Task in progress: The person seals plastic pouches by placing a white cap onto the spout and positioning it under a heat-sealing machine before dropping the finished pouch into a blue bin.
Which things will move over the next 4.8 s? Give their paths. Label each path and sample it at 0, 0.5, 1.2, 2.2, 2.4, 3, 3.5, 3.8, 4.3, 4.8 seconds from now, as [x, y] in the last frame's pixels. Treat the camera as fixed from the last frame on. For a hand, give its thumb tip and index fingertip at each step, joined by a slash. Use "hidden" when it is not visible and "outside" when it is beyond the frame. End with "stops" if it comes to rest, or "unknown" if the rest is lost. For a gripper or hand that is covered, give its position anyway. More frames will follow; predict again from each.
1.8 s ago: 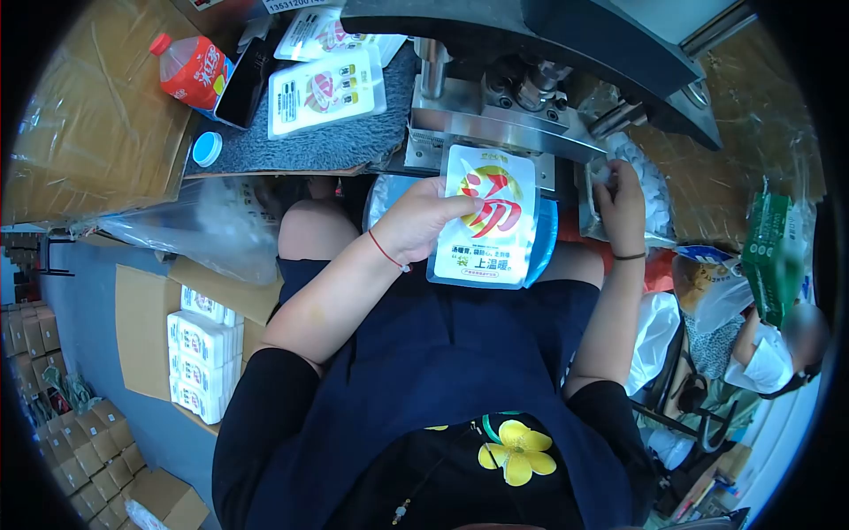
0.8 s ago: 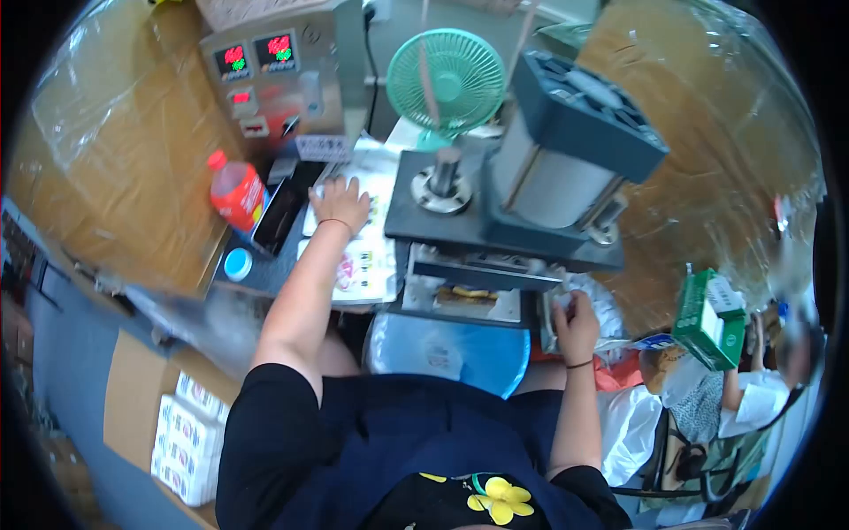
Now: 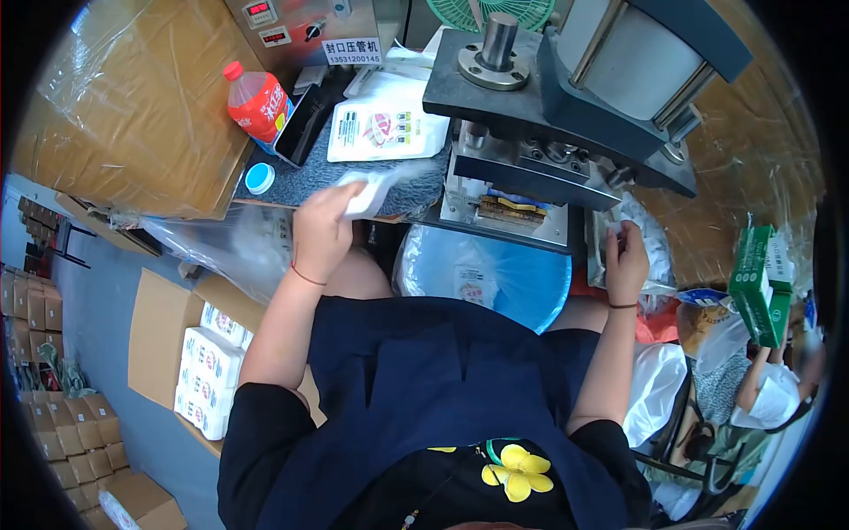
white printed pouch: hidden [367, 178] [513, 298] [512, 286] [506, 262] [504, 262] [504, 262] [504, 262] hidden hidden
white printed pouch: hidden hidden [376, 162] [376, 162] [376, 162] [403, 206] [514, 302] [519, 313] [504, 266] [490, 274]
stack of white printed pouches: [391, 117] [381, 142] [392, 143] stops
white spout cap: [616, 231] [617, 232] [548, 249] [531, 224] hidden hidden hidden hidden hidden hidden
white spout cap: hidden hidden hidden hidden hidden [626, 233] [550, 251] [546, 251] hidden hidden
left hand: [342, 207]/[361, 181] [399, 220]/[388, 175] [503, 296]/[510, 296] [508, 293]/[518, 281] [504, 260]/[512, 248] [391, 225]/[395, 214] [507, 308]/[513, 311] [512, 319]/[521, 318] [507, 259]/[515, 254] [316, 410]/[309, 414]
right hand: [612, 230]/[622, 224] [617, 237]/[623, 231] [549, 252]/[549, 244] [616, 235]/[614, 217] [613, 235]/[613, 217] [626, 240]/[626, 226] [557, 245]/[555, 241] [605, 238]/[605, 224] [609, 242]/[611, 234] [618, 242]/[615, 239]

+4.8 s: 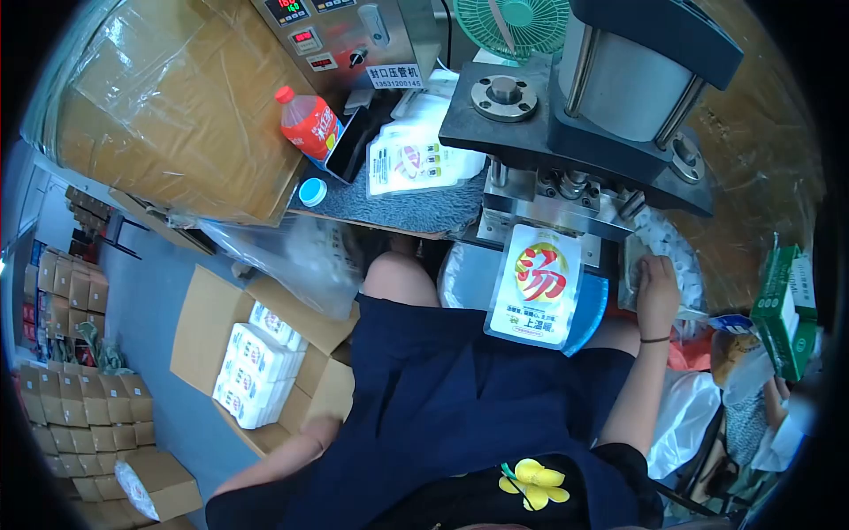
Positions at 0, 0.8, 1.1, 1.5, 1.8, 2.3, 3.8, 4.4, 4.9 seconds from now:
left hand: [348, 408]/[341, 411] [416, 352]/[411, 352] [438, 330]/[432, 328] [462, 301]/[455, 297] [480, 286]/[474, 280] [506, 272]/[499, 267] stops
right hand: [648, 264]/[646, 262] [647, 265]/[648, 264] [647, 268]/[648, 264] [649, 270]/[649, 263] [648, 271]/[647, 267] [651, 276]/[654, 270] stops

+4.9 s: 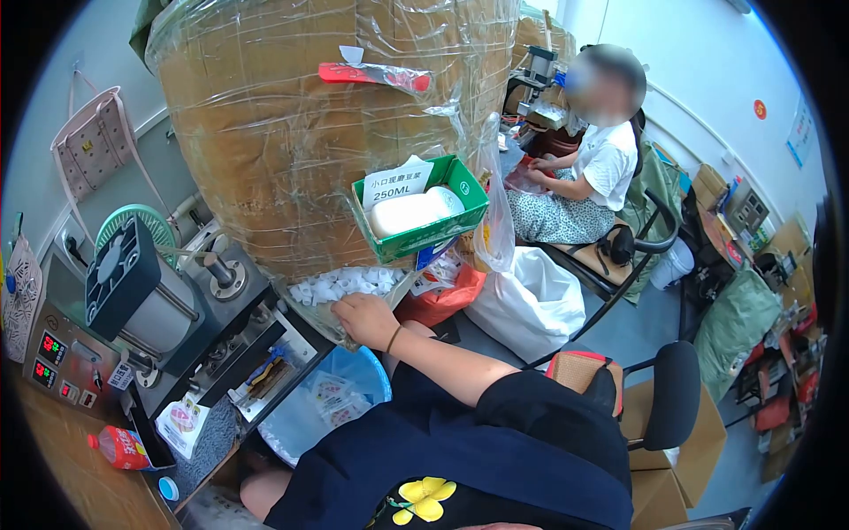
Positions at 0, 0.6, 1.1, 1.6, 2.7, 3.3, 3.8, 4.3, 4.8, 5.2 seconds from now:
white printed pouch: hidden hidden hidden hidden hidden hidden hidden [206, 448] [243, 452] [266, 458]
stack of white printed pouches: [182, 425] [182, 425] [182, 425] [182, 425] [182, 425] [177, 405] [181, 421] stops
white spout cap: hidden hidden hidden hidden hidden hidden [337, 307] [337, 298] [332, 334] [286, 397]
left hand: [283, 420]/[278, 418] [284, 425]/[277, 422] [283, 429]/[276, 425] [283, 429]/[274, 425] [304, 518]/[295, 516] [188, 393]/[166, 386] [213, 434]/[175, 425] [236, 456]/[224, 439] [257, 449]/[257, 443] [307, 434]/[318, 430]
right hand: [341, 317]/[339, 311] [341, 316]/[339, 311] [341, 317]/[338, 311] [340, 316]/[336, 310] [350, 308]/[349, 295] [336, 307]/[331, 293] [336, 310]/[335, 296] [338, 305]/[334, 289] [331, 332]/[328, 328] [283, 396]/[284, 389]

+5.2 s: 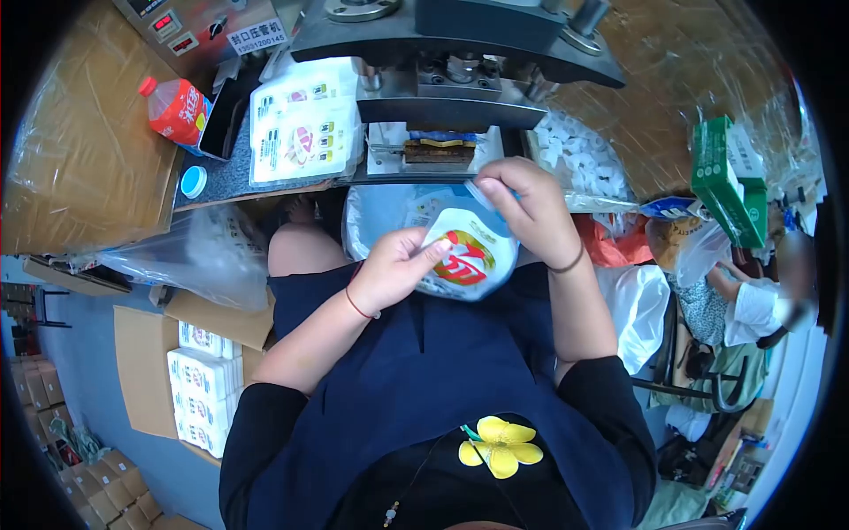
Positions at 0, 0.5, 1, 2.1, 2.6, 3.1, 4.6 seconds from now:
white printed pouch: [467, 249] [443, 243] [461, 234] [412, 192] [412, 192] [412, 192] hidden
white printed pouch: [304, 146] [304, 146] [304, 146] [339, 171] [464, 242] [476, 248] hidden
white printed pouch: hidden hidden hidden [307, 150] [307, 150] [307, 150] [453, 243]
white spout cap: [479, 189] [491, 196] [498, 191] hidden hidden hidden hidden
white spout cap: hidden hidden hidden [516, 182] [486, 173] [493, 181] hidden
left hand: [449, 245]/[456, 249] [454, 248]/[461, 257] [462, 258]/[473, 256] [322, 186]/[330, 178] [450, 245]/[459, 247] [464, 260]/[474, 253] [452, 250]/[459, 253]
right hand: [480, 186]/[484, 179] [491, 183]/[492, 180] [511, 167]/[510, 163] [527, 179]/[524, 172] [489, 165]/[485, 159] [538, 154]/[538, 143] [498, 182]/[503, 184]

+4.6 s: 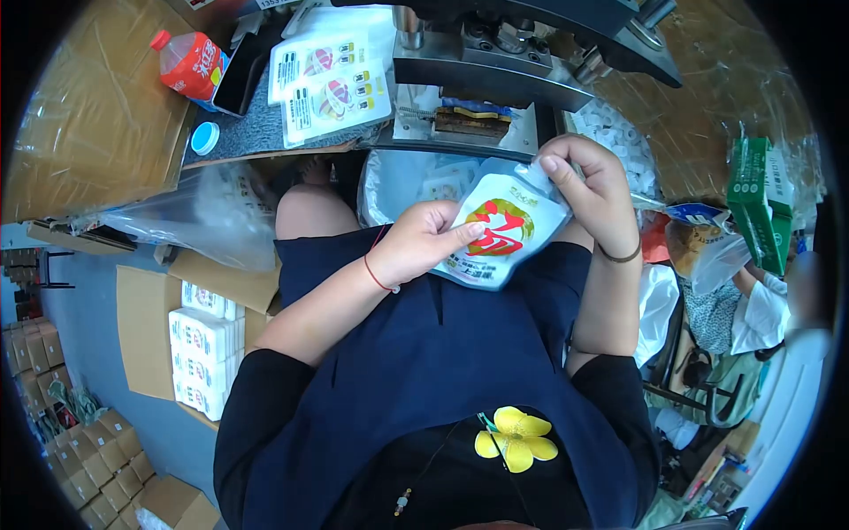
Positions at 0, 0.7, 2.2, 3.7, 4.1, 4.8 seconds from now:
white printed pouch: [501, 225] [461, 176] hidden hidden hidden hidden
white printed pouch: [337, 106] [337, 106] [474, 185] hidden hidden hidden
white printed pouch: hidden hidden [313, 65] [473, 207] [489, 221] [468, 175]
white printed pouch: hidden hidden hidden [315, 92] [315, 92] [335, 127]
white spout cap: hidden [586, 143] [485, 112] hidden hidden hidden
white spout cap: hidden hidden hidden [502, 140] [506, 158] hidden
left hand: [482, 228]/[487, 231] [464, 186]/[470, 172] [464, 203]/[477, 187] [463, 204]/[462, 205] [482, 230]/[493, 220] [356, 150]/[352, 128]
right hand: [540, 162]/[544, 166] [584, 150]/[587, 133] [582, 148]/[579, 130] [506, 145]/[506, 136] [584, 138]/[583, 120] [609, 143]/[609, 137]

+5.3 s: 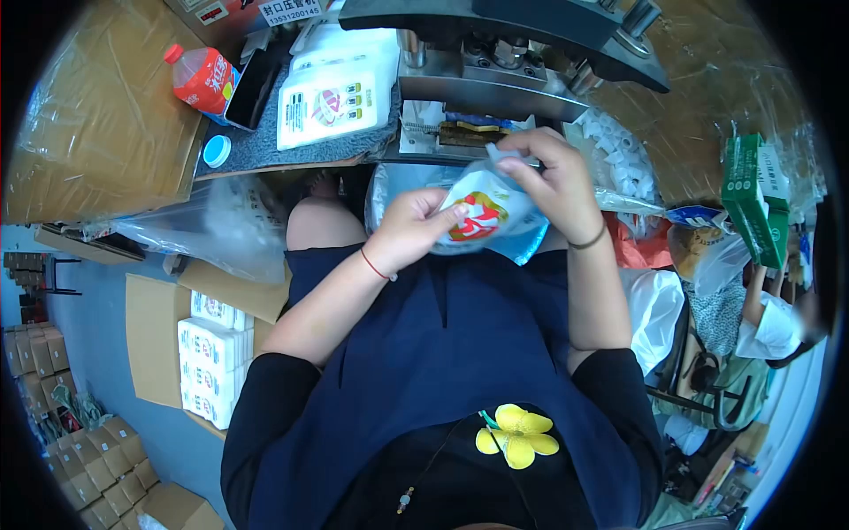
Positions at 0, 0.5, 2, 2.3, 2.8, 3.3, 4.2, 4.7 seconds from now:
white printed pouch: [480, 209] [472, 182] [450, 195] hidden hidden hidden hidden hidden
white printed pouch: [329, 109] [329, 109] [508, 240] [482, 200] [474, 191] [473, 181] hidden hidden
white printed pouch: hidden hidden [340, 133] [340, 133] [340, 133] [398, 163] [476, 189] [473, 189]
white printed pouch: hidden hidden hidden hidden hidden [326, 106] [326, 106] [372, 146]
white spout cap: hidden hidden [530, 187] [489, 127] [483, 125] [478, 124] hidden hidden
white spout cap: hidden hidden hidden hidden [589, 151] [546, 169] hidden hidden
left hand: [466, 210]/[469, 213] [466, 181]/[475, 172] [496, 241]/[505, 247] [477, 201]/[486, 191] [454, 162]/[436, 135] [388, 171]/[392, 165] [470, 182]/[476, 168] [349, 161]/[354, 145]
right hand: [507, 157]/[510, 150] [591, 161]/[598, 143] [528, 180]/[520, 174] [589, 157]/[589, 141] [587, 157]/[593, 143] [555, 163]/[553, 160] [591, 161]/[591, 149] [608, 154]/[614, 141]

